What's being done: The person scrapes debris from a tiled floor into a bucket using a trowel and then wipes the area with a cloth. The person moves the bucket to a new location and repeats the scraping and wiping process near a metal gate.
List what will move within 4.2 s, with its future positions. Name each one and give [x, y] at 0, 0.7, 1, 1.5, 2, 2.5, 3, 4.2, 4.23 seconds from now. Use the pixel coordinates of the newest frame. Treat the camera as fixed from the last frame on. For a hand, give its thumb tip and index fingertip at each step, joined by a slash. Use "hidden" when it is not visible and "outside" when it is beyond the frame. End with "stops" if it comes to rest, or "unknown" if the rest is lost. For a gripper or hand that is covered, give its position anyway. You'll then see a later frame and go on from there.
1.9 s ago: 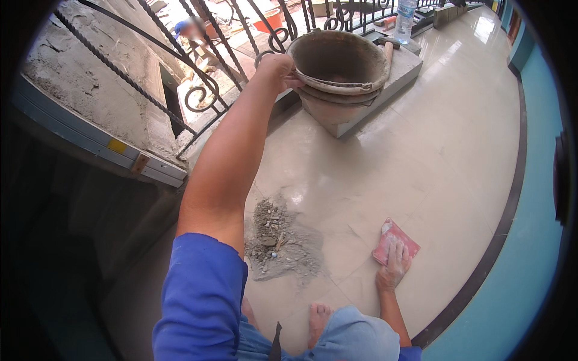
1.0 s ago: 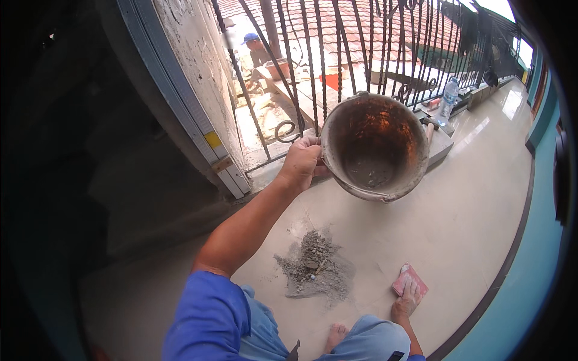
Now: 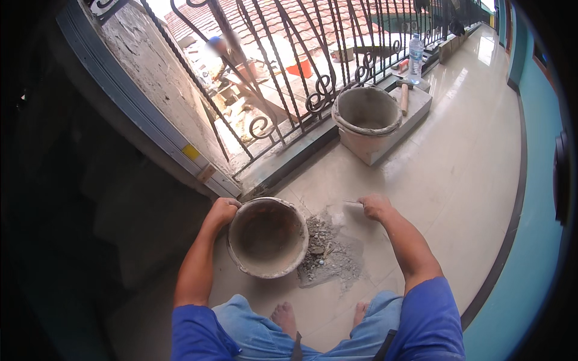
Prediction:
cement-stained bucket: [267, 237] [267, 235] [268, 233] [272, 231] stops
flat red scraper: [356, 202] [353, 209] [354, 211] [359, 212] stops
left hand: [234, 210]/[241, 207] [247, 204]/[244, 205] [249, 202]/[245, 203] [253, 199]/[248, 201] [256, 200]/[255, 198] [257, 199]/[254, 198] [256, 199]/[255, 198] [254, 202]/[252, 199] [254, 203]/[252, 200]
right hand: [367, 208]/[359, 206] [366, 215]/[360, 213] [370, 215]/[363, 214] [374, 213]/[367, 214] [376, 214]/[369, 215] stops

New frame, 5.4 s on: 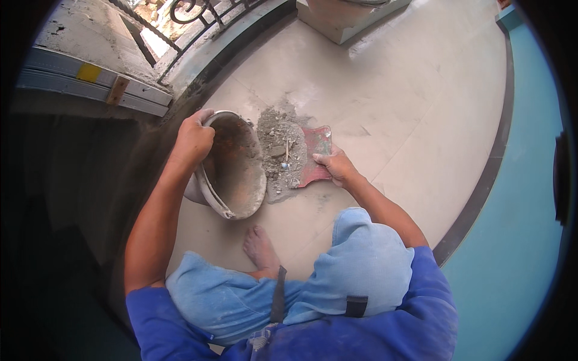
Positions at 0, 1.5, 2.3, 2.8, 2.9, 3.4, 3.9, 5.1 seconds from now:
cement-stained bucket: [228, 166] [244, 169] [238, 171] [240, 170] [240, 170] [240, 168] [210, 191] [181, 183]
flat red scraper: [313, 156] [307, 134] [367, 132] [470, 135] [462, 115] [328, 101] [281, 71] [308, 158]
left hand: [206, 132]/[210, 111] [215, 145]/[211, 123] [209, 143]/[209, 121] [204, 148]/[204, 124] [203, 149]/[202, 125] [210, 151]/[207, 127] [162, 194]/[158, 170] [289, 147]/[280, 131]
right hand: [314, 157]/[311, 144] [300, 143]/[296, 127] [366, 145]/[362, 127] [465, 139]/[468, 124] [459, 122]/[461, 104] [345, 111]/[330, 104] [298, 78]/[286, 75] [307, 162]/[308, 147]

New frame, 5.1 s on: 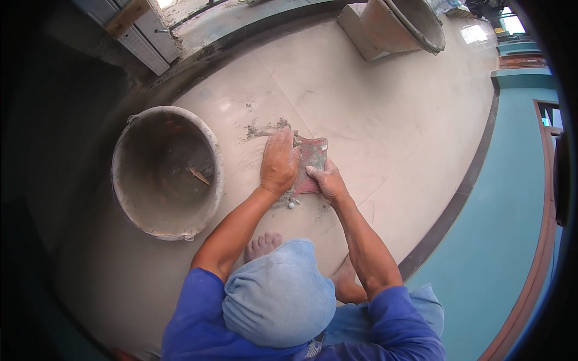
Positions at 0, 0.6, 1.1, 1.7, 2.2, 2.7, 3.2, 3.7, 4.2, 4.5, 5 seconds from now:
flat red scraper: [309, 164] [320, 158] [258, 111] [276, 148] [421, 206] [299, 179] [275, 84] [343, 171] [297, 202] [300, 188] [185, 144]
left hand: [297, 150]/[290, 131] [296, 139]/[288, 117] [152, 186]/[139, 166] [249, 207]/[232, 184] [246, 192]/[230, 168] [285, 186]/[274, 162] [265, 222]/[237, 194] [268, 196]/[254, 168] [290, 197]/[277, 169] [293, 187]/[282, 162] [160, 145]/[127, 125]
right hand: [309, 169]/[309, 152] [314, 165]/[310, 139] [279, 121]/[270, 96] [291, 168]/[273, 150] [416, 205]/[420, 198] [306, 209]/[304, 175] [284, 104]/[274, 97] [351, 188]/[351, 174] [301, 211]/[304, 198] [295, 199]/[297, 181] [203, 150]/[199, 125]

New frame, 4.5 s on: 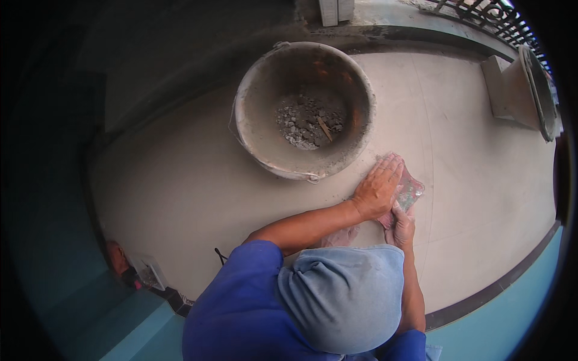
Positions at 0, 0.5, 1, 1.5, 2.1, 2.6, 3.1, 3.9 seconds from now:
flat red scraper: [403, 194] [356, 93] [378, 195] [337, 186] [418, 140] [429, 207] [396, 169] [432, 138]
left hand: [400, 189]/[401, 162] [334, 79]/[298, 44] [246, 194]/[242, 180] [237, 187]/[226, 177] [334, 187]/[331, 160] [380, 159]/[380, 129] [405, 169]/[393, 128] [298, 208]/[301, 199]
right hand: [395, 201]/[401, 185] [378, 108]/[375, 84] [390, 199]/[385, 187] [345, 186]/[346, 182] [418, 168]/[418, 150] [434, 214]/[435, 205] [388, 177]/[386, 165] [427, 161]/[425, 146]

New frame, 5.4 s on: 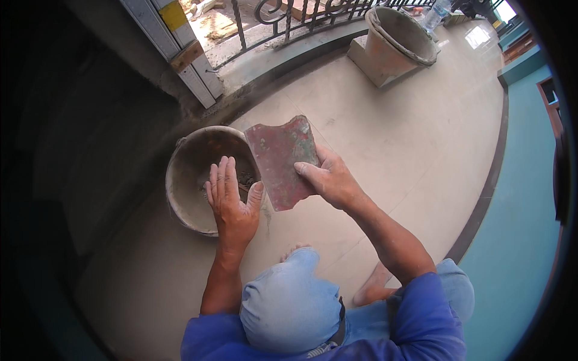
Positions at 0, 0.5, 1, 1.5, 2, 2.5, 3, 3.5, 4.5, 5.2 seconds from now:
cement-stained bucket: [210, 179] [221, 184] [236, 183] [257, 147] [262, 137] [261, 140] [275, 133] [272, 109] stops
flat red scraper: [284, 162] [338, 78] [344, 65] [321, 56] [306, 60] [332, 61] [311, 3] outside [282, 6] [281, 17]
left hand: [261, 185]/[230, 159] [181, 185]/[177, 182] [201, 194]/[200, 191] [220, 157]/[217, 157] [216, 130]/[193, 127] [221, 123]/[212, 122] [239, 108]/[231, 109] [245, 99]/[239, 78] [263, 116]/[254, 92] [260, 116]/[252, 89]
right hand: [298, 163]/[292, 150] [345, 77]/[346, 71] [351, 60]/[351, 52] [328, 56]/[329, 50] [314, 59]/[314, 53] [343, 61]/[341, 51] [326, 2]/[322, 1] outside [289, 7]/[292, 9] [292, 26]/[292, 25]

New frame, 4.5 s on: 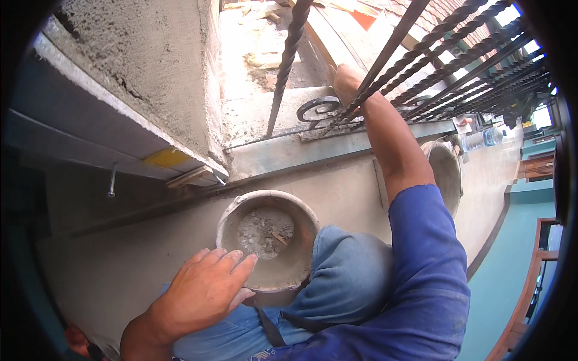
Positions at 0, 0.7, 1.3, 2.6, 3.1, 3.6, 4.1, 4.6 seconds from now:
flat red scraper: [333, 72] [326, 81] [332, 76] [316, 82] [299, 90] [298, 89] [294, 97] [326, 62]
left hand: [252, 296]/[252, 260] [249, 298]/[251, 261] [252, 285]/[257, 249] [250, 279]/[253, 244] [255, 277]/[257, 242] [252, 270]/[253, 237] stops
right hand: [340, 78]/[342, 81] [334, 98]/[334, 96] [338, 96]/[336, 94] [328, 101]/[324, 94] [315, 101]/[307, 95] [316, 96]/[306, 89] [312, 101]/[308, 96] [333, 72]/[331, 69]

